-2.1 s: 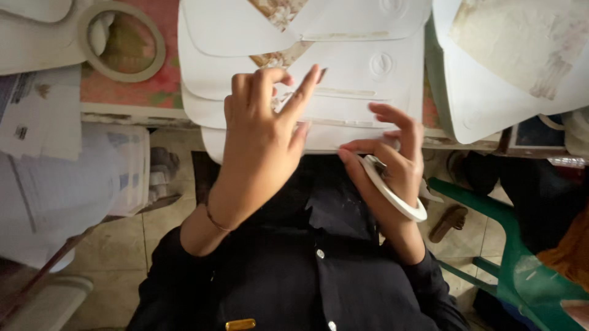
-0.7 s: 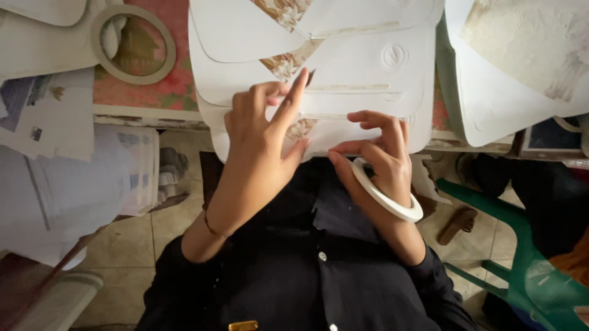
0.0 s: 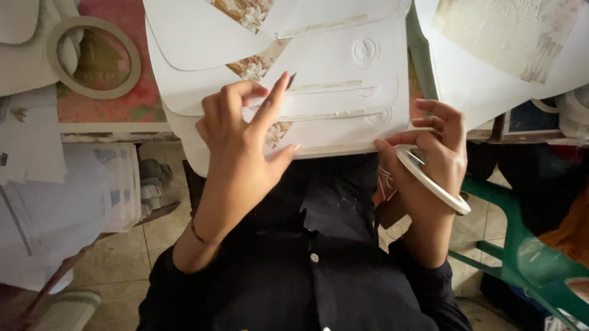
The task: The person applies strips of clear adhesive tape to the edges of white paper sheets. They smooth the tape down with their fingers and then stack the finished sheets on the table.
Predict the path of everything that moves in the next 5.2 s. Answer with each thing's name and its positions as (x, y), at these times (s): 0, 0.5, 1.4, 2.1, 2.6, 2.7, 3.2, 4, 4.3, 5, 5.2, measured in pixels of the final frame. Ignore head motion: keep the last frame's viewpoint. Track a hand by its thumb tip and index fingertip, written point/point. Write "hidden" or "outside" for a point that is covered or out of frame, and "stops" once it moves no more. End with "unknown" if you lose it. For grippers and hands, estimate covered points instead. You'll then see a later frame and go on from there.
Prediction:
white tape roll: (433, 180) (434, 169) (364, 190) (401, 198) (362, 201) (389, 197) (429, 185) (406, 179) (400, 185) (365, 196) (355, 190)
small cutter blade: (291, 81) (350, 70) (288, 91) (294, 91) (285, 72) (286, 76) (351, 91) hidden hidden (295, 91) (292, 94)
white floral envelope sheet: (308, 57) (293, 25) (285, 25) (285, 25) (285, 25) (285, 25) (285, 25) hidden hidden hidden hidden
white floral envelope sheet: (313, 104) (289, 65) (286, 75) stops
white floral envelope sheet: (313, 134) (291, 105) stops
white floral envelope sheet: hidden hidden (301, 138) (301, 138) (301, 138) (301, 138) (300, 138) (289, 102) (284, 109) (297, 112) (297, 112)
left hand: (297, 150)/(284, 75) (306, 85)/(338, 62) (280, 138)/(281, 83) (282, 144)/(286, 85) (296, 147)/(273, 71) (292, 147)/(275, 74) (341, 141)/(347, 83) (345, 137)/(351, 128) (328, 121)/(334, 113) (281, 135)/(286, 81) (283, 144)/(284, 88)
right hand: (379, 138)/(389, 139) (375, 117)/(391, 115) (305, 157)/(307, 154) (339, 156)/(339, 149) (308, 152)/(300, 147) (326, 155)/(335, 134) (377, 143)/(391, 147) (360, 126)/(368, 126) (365, 132)/(371, 133) (309, 159)/(314, 156) (302, 152)/(307, 152)

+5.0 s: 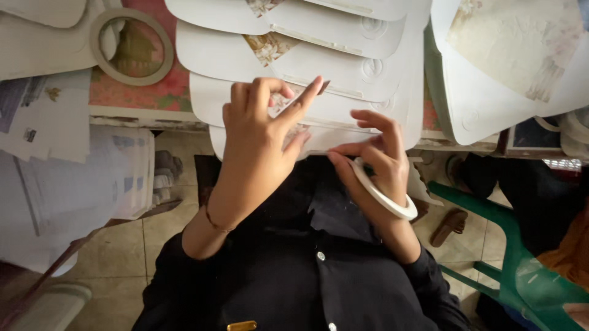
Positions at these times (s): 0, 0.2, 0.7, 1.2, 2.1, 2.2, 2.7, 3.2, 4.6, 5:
white tape roll: (382, 189) (373, 184) (447, 184) (457, 179) (404, 184) (386, 182) (411, 196) (380, 188) (464, 186) (436, 171)
white floral envelope sheet: (304, 24) (304, 24) (304, 24) (306, 10) hidden hidden hidden hidden hidden hidden
white floral envelope sheet: (308, 66) (308, 66) (308, 66) (313, 51) (328, 9) (328, 9) (328, 9) (328, 9) (328, 9) hidden
white floral envelope sheet: (318, 110) (318, 110) (318, 110) (313, 92) (319, 59) stops
white floral envelope sheet: (320, 140) (320, 140) (320, 140) (323, 121) (327, 106) stops
white floral envelope sheet: hidden hidden hidden hidden (327, 134) (327, 134) (327, 134) (327, 134) (334, 130) (315, 103)
left hand: (305, 129)/(317, 77) (306, 138)/(314, 83) (316, 142)/(321, 78) (318, 97)/(361, 67) (308, 116)/(341, 79) (313, 139)/(309, 73) (309, 147)/(314, 80) (305, 141)/(312, 81) (325, 107)/(374, 83) (348, 137)/(368, 114)
right hand: (331, 151)/(336, 149) (324, 145)/(329, 146) (396, 141)/(408, 143) (403, 126)/(427, 129) (354, 146)/(357, 141) (335, 149)/(333, 148) (366, 138)/(411, 112) (325, 145)/(326, 149) (419, 132)/(431, 136) (390, 122)/(399, 122)

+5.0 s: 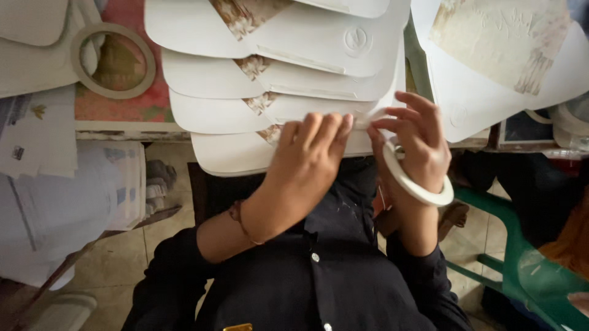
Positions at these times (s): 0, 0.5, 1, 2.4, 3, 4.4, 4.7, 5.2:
white tape roll: (417, 173) (400, 192) (353, 188) (402, 174) (396, 183) (432, 182) (425, 178) (428, 166)
small cutter blade: hidden hidden (291, 89) hidden hidden (293, 87) (301, 87) (316, 88)
white floral envelope sheet: (294, 109) (286, 112) (288, 75) (288, 75) (288, 75) (288, 75) (288, 75) (294, 39)
white floral envelope sheet: (258, 152) (258, 152) (258, 152) (289, 106) (286, 109) (299, 109) (299, 109) (297, 81)
white floral envelope sheet: hidden hidden hidden (257, 151) (257, 151) (257, 151) (307, 139) (312, 118)
left hand: (329, 141)/(348, 117) (348, 122)/(347, 105) (295, 148)/(281, 83) (338, 137)/(352, 118) (344, 138)/(344, 134) (295, 149)/(286, 85) (337, 145)/(331, 80) (284, 87)/(324, 52)
right hand: (369, 125)/(378, 124) (356, 150)/(362, 142) (301, 155)/(301, 154) (363, 127)/(368, 126) (362, 131)/(366, 131) (377, 142)/(392, 145) (376, 145)/(389, 148) (389, 122)/(401, 116)

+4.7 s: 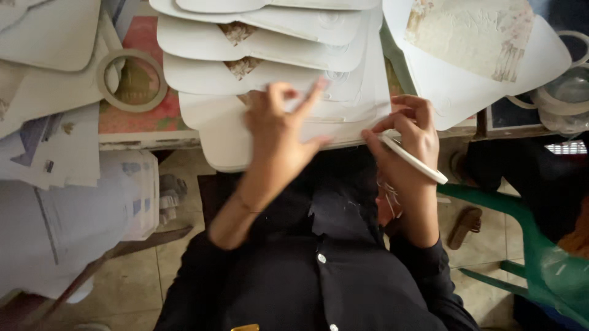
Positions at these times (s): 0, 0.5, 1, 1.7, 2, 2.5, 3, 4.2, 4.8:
white tape roll: (413, 158) (413, 145) (414, 150) (393, 165) (393, 165) (398, 167) (405, 160) (409, 160) outside
small cutter blade: (294, 86) (306, 85) (319, 84) hidden hidden hidden hidden hidden outside
white floral envelope sheet: (285, 78) (284, 47) (269, 49) stops
white floral envelope sheet: (294, 106) (287, 80) (273, 86) (276, 82) stops
white floral envelope sheet: (304, 133) (304, 113) (309, 117) (282, 113) (285, 112) stops
left hand: (331, 138)/(319, 77) (278, 85)/(309, 50) (291, 117)/(317, 78) (346, 132)/(348, 127) (342, 127)/(341, 128) (343, 132)/(346, 121) (334, 134)/(347, 116) (272, 152)/(282, 113) outside
right hand: (366, 133)/(377, 134) (374, 110)/(384, 102) (370, 114)/(373, 113) (354, 128)/(358, 125) (355, 128)/(358, 125) (355, 129)/(359, 126) (366, 121)/(368, 120) (371, 124)/(375, 111) outside

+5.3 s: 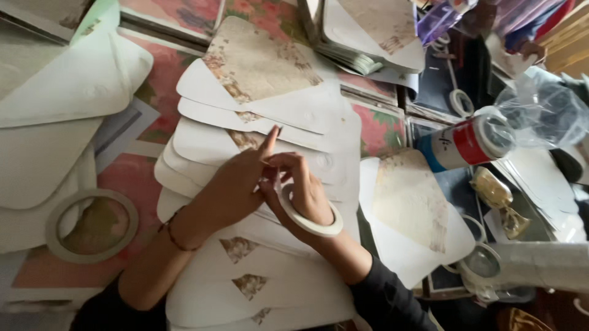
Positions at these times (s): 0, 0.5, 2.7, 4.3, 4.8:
white tape roll: (310, 209) (316, 199) (338, 201) (327, 200) (341, 219)
right hand: (263, 185)/(274, 164) (274, 173)/(285, 155) (293, 175)/(300, 159) (280, 184)/(293, 165) (287, 200)/(301, 180)

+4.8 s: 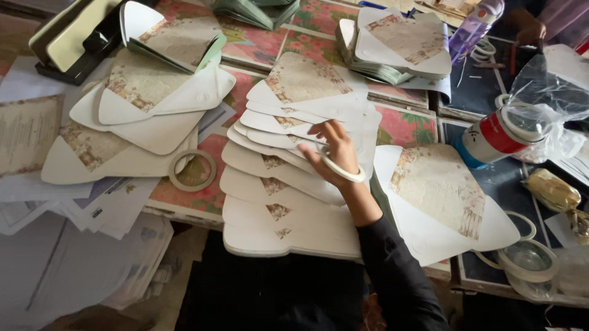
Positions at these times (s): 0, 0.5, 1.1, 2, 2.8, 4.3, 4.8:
white tape roll: (341, 164) (387, 238) (385, 289) (342, 274) (388, 278) (360, 286) (345, 278)
small cutter blade: hidden hidden hidden (292, 191) (292, 187) (310, 194) (298, 192)
white floral envelope sheet: (299, 238) (299, 238) (299, 238) (299, 238) (299, 238) (307, 227) (311, 210)
right hand: (301, 146)/(312, 133) (361, 191)/(360, 184) (354, 241)/(353, 237) (307, 243)/(307, 243) (357, 238)/(359, 233) (326, 250)/(321, 245) (309, 244)/(310, 245)

